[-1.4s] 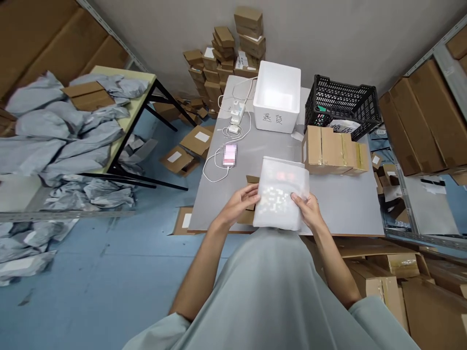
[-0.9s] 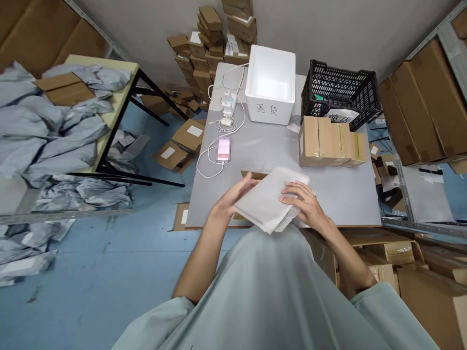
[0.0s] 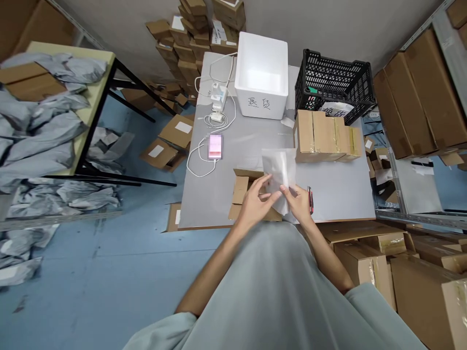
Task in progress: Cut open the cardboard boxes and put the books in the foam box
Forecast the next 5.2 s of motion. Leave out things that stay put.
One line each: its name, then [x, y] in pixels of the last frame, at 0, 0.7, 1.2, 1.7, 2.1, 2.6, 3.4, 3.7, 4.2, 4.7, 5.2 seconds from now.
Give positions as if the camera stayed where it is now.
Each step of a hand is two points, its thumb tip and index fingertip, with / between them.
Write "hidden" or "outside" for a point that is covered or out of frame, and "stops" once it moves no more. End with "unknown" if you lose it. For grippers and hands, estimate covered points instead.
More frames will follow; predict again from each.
black crossword book: [277, 181] [248, 186] [255, 186] [266, 183] [258, 182] [258, 182] [272, 186] [269, 188] [264, 185] [268, 194] [269, 192]
translucent white plastic bag: [280, 178] [271, 179] [257, 185] [268, 183] [262, 180] [266, 181] [276, 186] [279, 192] [291, 185] [291, 197] [287, 217]
left hand: [279, 192]/[271, 176] [242, 183]/[241, 180] [247, 183]/[249, 181] [270, 184]/[262, 178] [254, 176]/[253, 175] [249, 181]/[252, 179] [276, 191]/[271, 179] [272, 187]/[268, 182] [254, 182]/[255, 179] [265, 186]/[260, 181] [254, 181]/[268, 187]
right hand: [281, 185]/[279, 191] [306, 176]/[303, 180] [275, 182]/[270, 180] [272, 182]/[263, 176] [263, 192]/[275, 175] [289, 182]/[288, 182] [274, 189]/[275, 189] [277, 188]/[276, 190] [290, 185]/[288, 182] [278, 193]/[273, 190] [285, 184]/[275, 188]

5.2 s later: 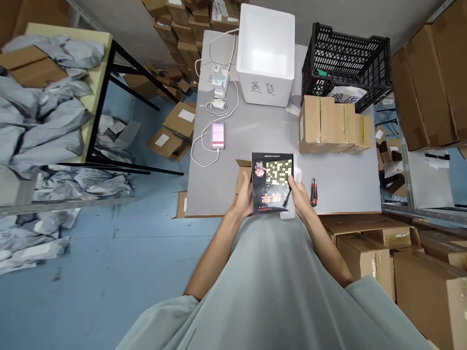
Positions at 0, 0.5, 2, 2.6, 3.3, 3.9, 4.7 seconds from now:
black crossword book: [272, 183] [222, 176] [240, 170] [275, 186] [280, 176] [268, 170] [276, 170]
translucent white plastic bag: [290, 209] [271, 175] hidden hidden hidden hidden hidden
open cardboard box: [248, 187] [248, 187] [259, 200] stops
left hand: [256, 172]/[271, 178] [209, 180]/[220, 176] [234, 181]/[237, 172] [283, 184]/[290, 186] [265, 196]/[265, 185] [256, 188]/[255, 179] [255, 172]/[255, 166]
right hand: [289, 175]/[278, 179] [280, 187]/[272, 182] [260, 189]/[255, 185] [290, 191]/[285, 183] [290, 190]/[287, 186] [282, 183]/[278, 177] [285, 178]/[281, 175]

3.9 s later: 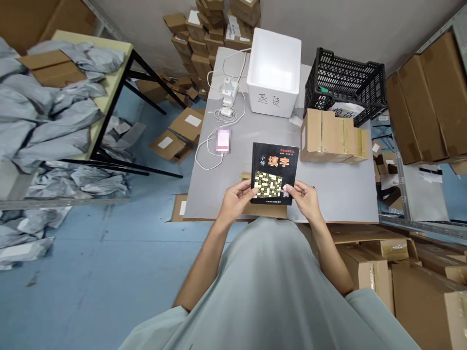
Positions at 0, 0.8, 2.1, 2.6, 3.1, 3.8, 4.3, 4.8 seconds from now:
black crossword book: [274, 174] [281, 175] [281, 174] [277, 179] [275, 171] [282, 185] [279, 185] [275, 176]
left hand: [262, 190]/[260, 182] [261, 175]/[260, 170] [275, 189]/[269, 176] [267, 185]/[266, 184] [267, 179]/[266, 178] [271, 182]/[271, 182] [263, 181]/[264, 180] [262, 178]/[262, 177]
right hand: [286, 186]/[282, 182] [289, 182]/[285, 180] [287, 179]/[282, 175] [289, 184]/[282, 179] [282, 181]/[285, 169] [289, 180]/[283, 182] [294, 185]/[289, 181] [290, 179]/[291, 173]

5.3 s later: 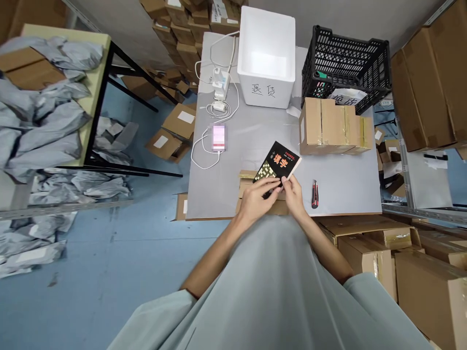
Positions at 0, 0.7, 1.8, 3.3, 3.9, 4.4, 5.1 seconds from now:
black crossword book: [277, 167] [277, 172] [275, 129] [265, 73] stops
translucent white plastic bag: hidden hidden [260, 177] [265, 189] [194, 207] [94, 245] [135, 221]
open cardboard box: [261, 195] [261, 195] [261, 195] [264, 193] [209, 207] [114, 243] [133, 222]
left hand: [276, 186]/[280, 181] [263, 182]/[263, 176] unknown
right hand: [282, 177]/[277, 174] [285, 181]/[285, 174] [283, 117]/[281, 122] [284, 195]/[281, 188] [225, 200]/[233, 194] [121, 218]/[131, 212] [169, 202]/[173, 200]

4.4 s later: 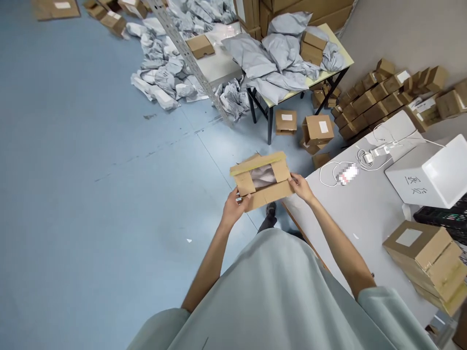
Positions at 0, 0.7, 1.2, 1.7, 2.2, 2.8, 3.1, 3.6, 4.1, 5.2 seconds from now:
translucent white plastic bag: [263, 176] [279, 180] hidden hidden hidden hidden hidden hidden hidden hidden
open cardboard box: [262, 181] [278, 179] hidden hidden hidden hidden hidden hidden hidden hidden
small taped cardboard box: [451, 295] [451, 295] [451, 295] [451, 295] [449, 289] [446, 306] [453, 334] [372, 262] [350, 248] [354, 244]
left hand: [250, 195]/[244, 186] [269, 185]/[268, 184] [361, 233]/[351, 228] [448, 317]/[436, 304] [454, 309]/[446, 301] [434, 305]/[429, 298] [419, 297]/[415, 292] [361, 239]/[353, 235] [334, 227]/[330, 224] [340, 230]/[337, 226]
right hand: [288, 177]/[286, 175] [319, 200]/[316, 198] [399, 287]/[387, 276] [450, 330]/[449, 325] [424, 284]/[436, 293] [422, 298]/[434, 311] [429, 326]/[448, 343] [364, 286]/[379, 275] [350, 268]/[362, 257] [367, 259]/[358, 254]

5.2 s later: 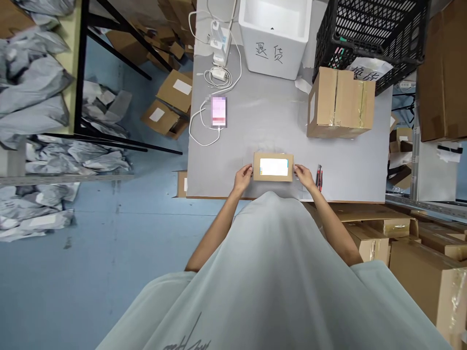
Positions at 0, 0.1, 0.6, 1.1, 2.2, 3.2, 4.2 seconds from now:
left hand: [252, 168]/[253, 165] [250, 175]/[251, 171] [254, 178]/[254, 170] [256, 167]/[255, 166] [254, 175]/[254, 169] [259, 166]/[261, 171] [266, 168]/[265, 164]
right hand: [293, 166]/[291, 167] [295, 172]/[293, 172] [290, 180]/[289, 173] [292, 165]/[291, 171] [290, 178]/[289, 179] [297, 170]/[296, 171] [286, 173]/[285, 166]

